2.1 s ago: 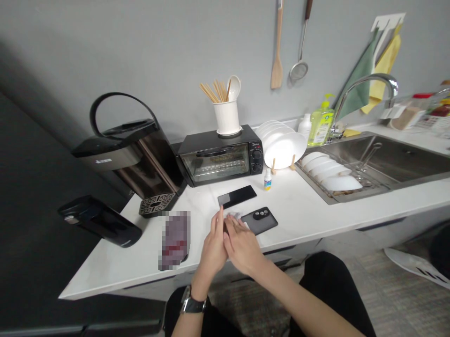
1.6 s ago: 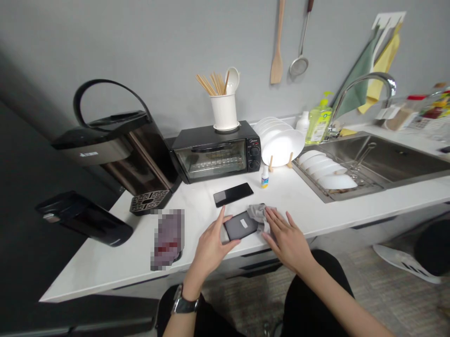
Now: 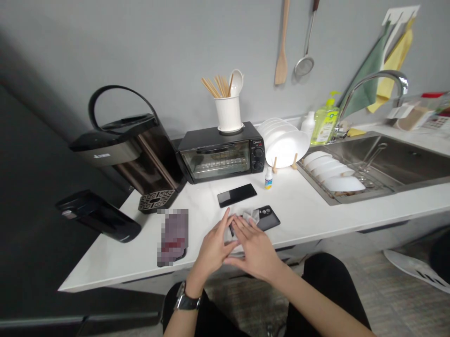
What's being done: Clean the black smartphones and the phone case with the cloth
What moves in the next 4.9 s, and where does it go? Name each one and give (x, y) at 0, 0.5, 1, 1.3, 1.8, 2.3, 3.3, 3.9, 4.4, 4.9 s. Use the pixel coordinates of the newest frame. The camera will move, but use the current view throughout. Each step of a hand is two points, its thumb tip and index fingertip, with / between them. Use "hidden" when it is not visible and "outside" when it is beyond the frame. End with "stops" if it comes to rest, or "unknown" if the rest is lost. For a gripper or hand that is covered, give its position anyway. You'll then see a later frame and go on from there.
grey cleaning cloth: (248, 218) (267, 216) (247, 215) (262, 228) (240, 223) (258, 217) (240, 232) (237, 227) (248, 213) (269, 219)
right hand: (224, 258)/(230, 221) (270, 217)/(261, 202) (233, 238)/(234, 218) (266, 247)/(259, 229) (225, 262)/(225, 235) (258, 228)/(259, 208) (227, 267)/(226, 234) (221, 253)/(224, 226) (246, 224)/(249, 208) (269, 231)/(270, 210)

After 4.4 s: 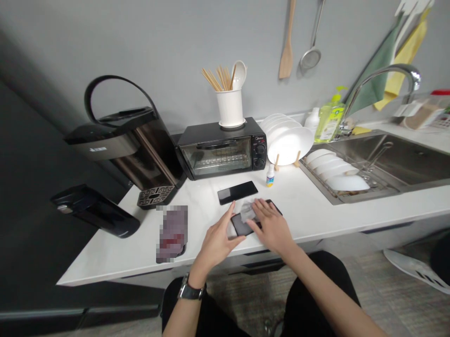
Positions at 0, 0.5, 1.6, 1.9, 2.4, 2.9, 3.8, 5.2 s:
grey cleaning cloth: (250, 211) (270, 218) (240, 226) (270, 211) (256, 228) (239, 226) (254, 217) (258, 204)
translucent black phone case: (255, 218) (255, 219) (264, 218) (255, 220) (261, 221) (263, 221) (258, 221) (249, 201)
black smartphone with white sticker: (237, 192) (237, 192) (237, 192) (237, 192) (237, 192) (237, 192) (237, 192) (222, 190)
left hand: (242, 236)/(234, 202) (244, 238)/(235, 202) (241, 240)/(234, 203) (244, 239)/(235, 201) (242, 240)/(236, 203) (239, 240)/(235, 204) (244, 241)/(242, 210) (212, 198)/(212, 201)
right hand: (247, 222)/(251, 205) (271, 230)/(272, 208) (243, 257)/(238, 232) (270, 224)/(273, 205) (264, 249)/(256, 228) (234, 254)/(228, 232) (263, 225)/(256, 211) (263, 202)/(256, 195)

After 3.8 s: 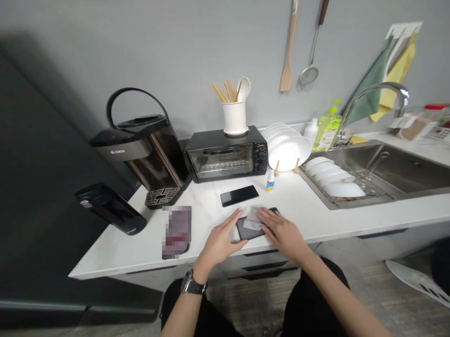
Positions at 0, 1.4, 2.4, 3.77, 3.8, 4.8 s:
grey cleaning cloth: (254, 218) (258, 206) (272, 212) (277, 224) (280, 219) (249, 225)
translucent black phone case: (258, 223) (249, 204) (250, 199) stops
black smartphone with white sticker: (239, 196) (225, 191) (257, 223) (259, 224) (258, 222) (263, 222)
left hand: (244, 241)/(242, 211) (216, 198)/(216, 202) (253, 240)/(246, 218) (248, 239)/(241, 207) (249, 239)/(242, 207) (244, 237)/(241, 208)
right hand: (263, 226)/(256, 213) (263, 205)/(257, 198) (270, 211)/(269, 206) (271, 238)/(267, 218) (275, 234)/(272, 213) (242, 257)/(240, 231)

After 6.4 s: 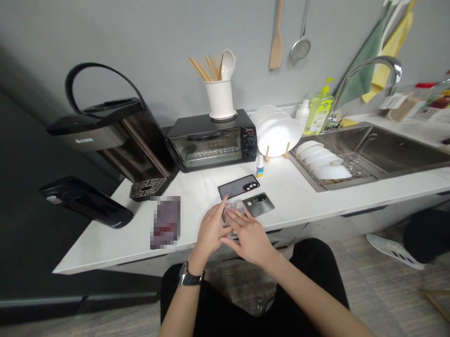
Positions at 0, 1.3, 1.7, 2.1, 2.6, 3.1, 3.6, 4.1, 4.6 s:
grey cleaning cloth: (235, 213) (243, 215) (237, 208) (260, 200) (266, 200) (269, 202) (273, 203) (270, 205) (262, 213)
right hand: (223, 238)/(224, 213) (239, 236)/(235, 214) (227, 230)/(229, 207) (246, 216)/(249, 196) (251, 214)/(254, 195) (256, 214)/(259, 195) (259, 216)/(261, 196) (257, 218)/(258, 197) (256, 225)/(254, 207)

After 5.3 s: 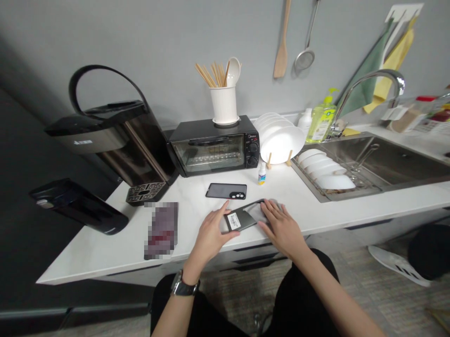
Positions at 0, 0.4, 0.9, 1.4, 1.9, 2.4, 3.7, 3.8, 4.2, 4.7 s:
grey cleaning cloth: (262, 213) (254, 225) (243, 228) (238, 222) (239, 216) (238, 215) (248, 226) (266, 214) (241, 227) (240, 221)
right hand: (258, 224)/(259, 205) (248, 241)/(245, 220) (236, 251)/(233, 226) (222, 250)/(225, 222) (219, 245)/(227, 217) (223, 238)/(229, 211) (242, 249)/(240, 222) (258, 229)/(258, 208) (236, 248)/(233, 228) (226, 248)/(225, 223)

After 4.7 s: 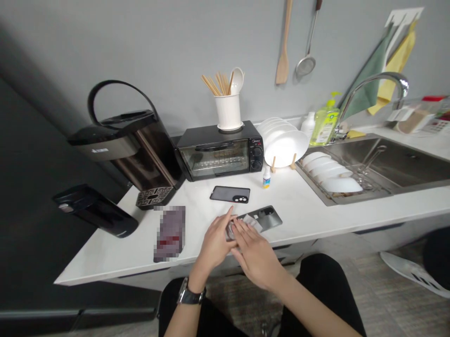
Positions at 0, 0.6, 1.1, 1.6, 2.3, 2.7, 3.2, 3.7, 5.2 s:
grey cleaning cloth: (246, 224) (250, 227) (246, 219) (249, 216) (257, 227) (253, 218) (254, 217) (266, 211) (280, 224)
right hand: (233, 250)/(231, 225) (241, 251)/(237, 226) (230, 246)/(232, 222) (225, 243)/(234, 214) (243, 256)/(241, 231) (227, 241)/(236, 213) (232, 236)/(240, 210) (241, 230)/(247, 207) (270, 235)/(261, 220)

